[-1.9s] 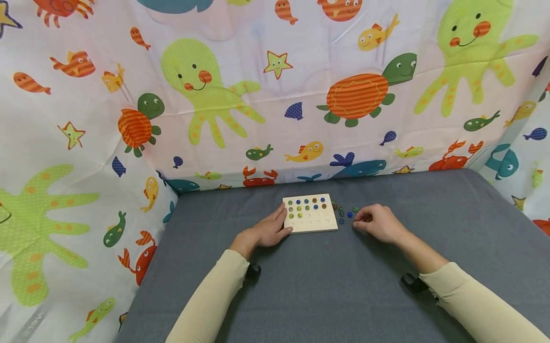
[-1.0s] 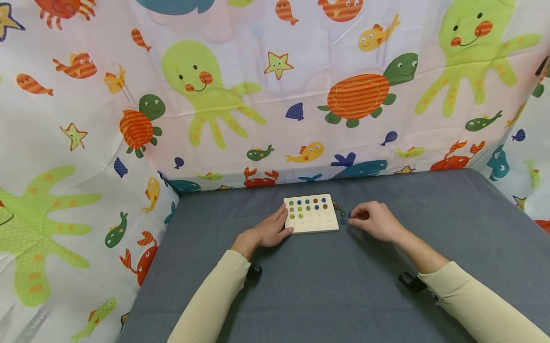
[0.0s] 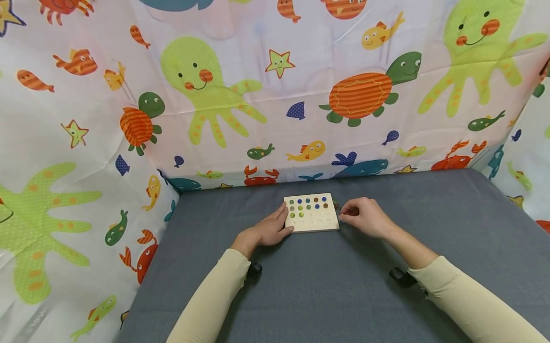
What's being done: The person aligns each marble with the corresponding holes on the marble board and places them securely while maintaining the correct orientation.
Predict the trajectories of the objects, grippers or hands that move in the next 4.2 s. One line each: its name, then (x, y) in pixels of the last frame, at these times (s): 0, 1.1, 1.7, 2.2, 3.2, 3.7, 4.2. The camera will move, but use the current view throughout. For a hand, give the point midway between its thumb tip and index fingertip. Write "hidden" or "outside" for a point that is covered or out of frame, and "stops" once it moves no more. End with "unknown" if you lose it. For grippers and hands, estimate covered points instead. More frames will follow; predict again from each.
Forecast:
red marble: (339, 214) (330, 211) (323, 208) (318, 208) (311, 211) stops
right hand: (341, 216) (331, 213) (325, 210) (319, 210) (313, 213) stops

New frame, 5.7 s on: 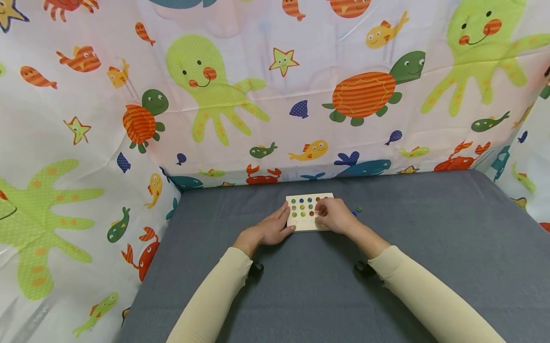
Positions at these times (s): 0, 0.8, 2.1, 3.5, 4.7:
right hand: (318, 214) (328, 218) (355, 218) (360, 208) (361, 209)

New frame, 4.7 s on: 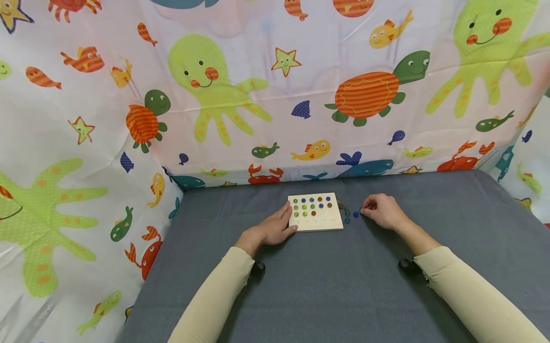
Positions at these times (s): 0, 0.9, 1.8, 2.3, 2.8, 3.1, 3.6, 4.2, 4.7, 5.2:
green glass marble: (362, 210) (366, 213) (363, 214) (355, 213) (347, 210) (342, 209) (334, 208) (326, 211) stops
right hand: (363, 209) (367, 212) (363, 213) (356, 212) (348, 211) (343, 210) (336, 209) (328, 211) stops

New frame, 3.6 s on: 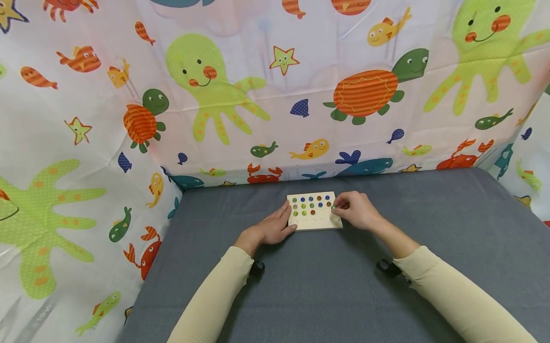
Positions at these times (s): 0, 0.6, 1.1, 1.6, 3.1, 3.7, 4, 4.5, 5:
green glass marble: (333, 208) (325, 210) stops
right hand: (335, 209) (327, 210) (324, 210) (324, 210) (326, 213) (338, 217) (344, 218) (352, 216) (357, 214)

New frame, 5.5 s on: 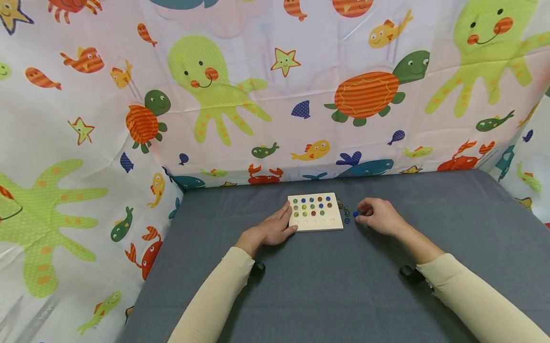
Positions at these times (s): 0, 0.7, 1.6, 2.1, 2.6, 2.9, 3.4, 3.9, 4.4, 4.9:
dark blue marble: (355, 214) (355, 214) (356, 213) (357, 215) (358, 216) (356, 215) (348, 213) (338, 212) (333, 210) (330, 210)
right hand: (357, 213) (356, 214) (356, 214) (357, 215) (359, 216) (357, 216) (349, 214) (339, 212) (335, 211) (332, 209)

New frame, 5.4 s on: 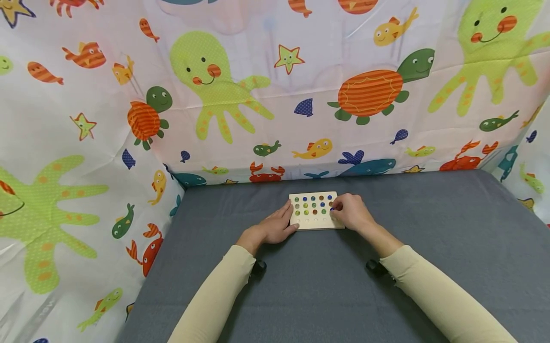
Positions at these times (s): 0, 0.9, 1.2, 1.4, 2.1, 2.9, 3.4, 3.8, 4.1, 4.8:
right hand: (333, 209) (333, 210) (334, 210) (337, 212) (348, 216) (352, 217) stops

